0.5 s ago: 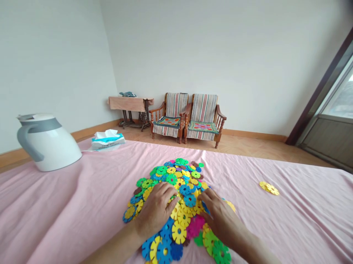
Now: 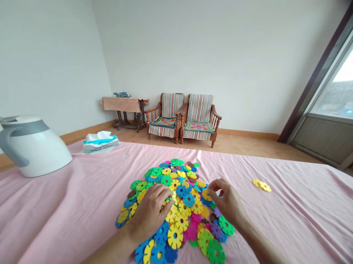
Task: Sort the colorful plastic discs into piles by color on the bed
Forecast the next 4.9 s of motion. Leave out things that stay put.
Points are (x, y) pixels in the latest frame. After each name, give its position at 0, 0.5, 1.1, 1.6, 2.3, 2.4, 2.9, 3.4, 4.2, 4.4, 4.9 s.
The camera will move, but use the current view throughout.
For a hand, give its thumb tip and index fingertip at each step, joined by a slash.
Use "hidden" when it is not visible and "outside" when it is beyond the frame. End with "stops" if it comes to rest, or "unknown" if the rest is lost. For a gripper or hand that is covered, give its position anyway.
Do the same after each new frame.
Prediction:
yellow plastic disc: (258, 183) (258, 183) (258, 183) (258, 183) (258, 183) (258, 183) (256, 182) (237, 168) (234, 168) stops
yellow plastic disc: (207, 194) (262, 186) (263, 186) (263, 186) (263, 186) (263, 186) (259, 181) (240, 167) stops
green plastic disc: (227, 226) (227, 226) (227, 226) (229, 223) (272, 192) (273, 193) (264, 186) (244, 170) (261, 189) (268, 197) (268, 197)
right hand: (210, 189)/(210, 193) (264, 183)/(265, 182) (234, 233)/(225, 221) (233, 233)/(229, 220) (268, 189)/(268, 192) (271, 190)/(272, 194) (260, 188)/(262, 188) (243, 173)/(242, 172) (252, 180)/(248, 180) (208, 207)/(206, 209) (214, 242)/(208, 232)

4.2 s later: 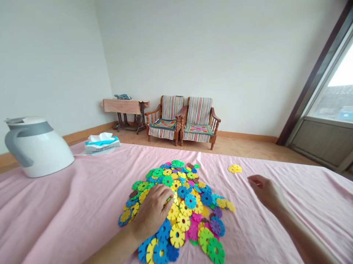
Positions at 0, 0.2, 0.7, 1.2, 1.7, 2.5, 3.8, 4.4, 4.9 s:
green plastic disc: (259, 190) (265, 197) stops
lime green plastic disc: (206, 238) (206, 238) (209, 238) (225, 206) (228, 202) (232, 196) (227, 188) (205, 183) (176, 158)
left hand: (173, 198)/(175, 201) (172, 196)/(175, 200) (172, 197)/(175, 200) (172, 197)/(175, 200) (172, 197)/(174, 200) (176, 201)/(177, 206) (193, 169)/(183, 178) (203, 180)/(204, 183) (176, 155)/(174, 153)
right hand: (250, 181)/(247, 181) (208, 207)/(205, 208) (214, 241)/(207, 231) (226, 199)/(227, 203) unknown

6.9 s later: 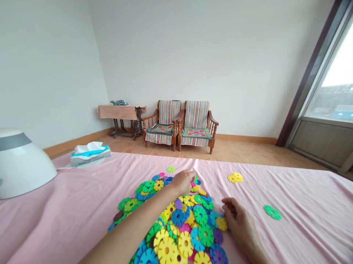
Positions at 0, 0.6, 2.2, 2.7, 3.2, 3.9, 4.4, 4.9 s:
lime green plastic disc: hidden hidden hidden (196, 185) (194, 186) (172, 167) stops
left hand: (194, 187)/(194, 184) (198, 196)/(194, 188) unknown
right hand: (222, 206)/(221, 203) (223, 206)/(221, 204) (223, 206)/(221, 204) (223, 206)/(221, 204) (223, 205)/(220, 204) (223, 206)/(220, 205) (222, 206)/(220, 205) (206, 223)/(201, 210)

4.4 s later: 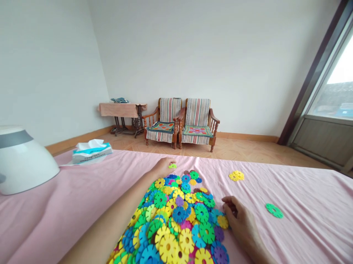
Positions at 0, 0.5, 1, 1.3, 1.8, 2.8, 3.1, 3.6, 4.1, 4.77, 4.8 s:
green plastic disc: (201, 213) (201, 213) (201, 213) (202, 211) (253, 198) (288, 217) stops
green plastic disc: hidden hidden hidden hidden (208, 203) (209, 206) (218, 215) (280, 205) (284, 213) stops
green plastic disc: (207, 232) (207, 232) (207, 232) (207, 232) (207, 232) (207, 232) (207, 232) (207, 232) (207, 236) (242, 203) (250, 202)
left hand: (177, 168)/(177, 164) (162, 216)/(168, 218) (166, 224)/(170, 225) stops
right hand: (223, 204)/(221, 202) (207, 220)/(202, 208) (211, 216)/(205, 214) (208, 218)/(203, 207) (253, 197)/(251, 194) (211, 211)/(206, 203) (218, 209)/(215, 212) (286, 203)/(284, 202) (216, 229)/(214, 226) (244, 199)/(245, 202) (251, 199)/(252, 201)

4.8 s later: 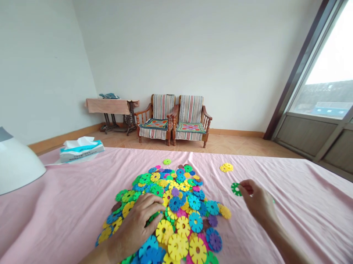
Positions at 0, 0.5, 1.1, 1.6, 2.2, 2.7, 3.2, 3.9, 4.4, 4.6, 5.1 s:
green plastic disc: (237, 189) (248, 192) (264, 196) stops
green plastic disc: hidden hidden hidden hidden (210, 213) (258, 192) (275, 204) stops
green plastic disc: hidden hidden hidden hidden hidden (193, 212) (193, 212) (193, 211) (205, 206) (216, 195) (239, 196)
right hand: (238, 187)/(239, 189) (250, 185)/(247, 183) (203, 216)/(198, 214) (213, 215)/(208, 207) (217, 221)/(212, 214) (259, 188)/(259, 189) (221, 198)/(218, 198) (207, 213)/(202, 209) (206, 198)/(211, 210) (218, 191)/(221, 200) (269, 187)/(269, 185)

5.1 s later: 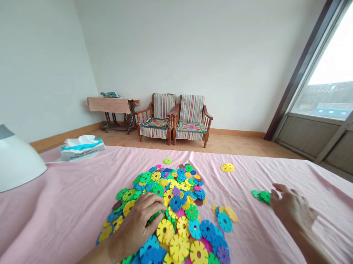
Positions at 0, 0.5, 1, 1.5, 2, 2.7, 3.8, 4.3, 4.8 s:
green plastic disc: (242, 197) (267, 198) (267, 198) (267, 198) (267, 198) (267, 198) (267, 198) hidden hidden
green plastic disc: (191, 212) (191, 212) (192, 214) (191, 220) (260, 188) (274, 207) stops
green plastic disc: hidden hidden hidden hidden hidden hidden (205, 202) (270, 195) (270, 195)
right hand: (272, 188)/(271, 186) (194, 219)/(188, 207) (193, 218)/(189, 211) (193, 223)/(191, 223) (260, 186)/(258, 184) (212, 188)/(208, 184) (205, 197)/(202, 203) (275, 189)/(276, 185) (202, 203)/(194, 191)

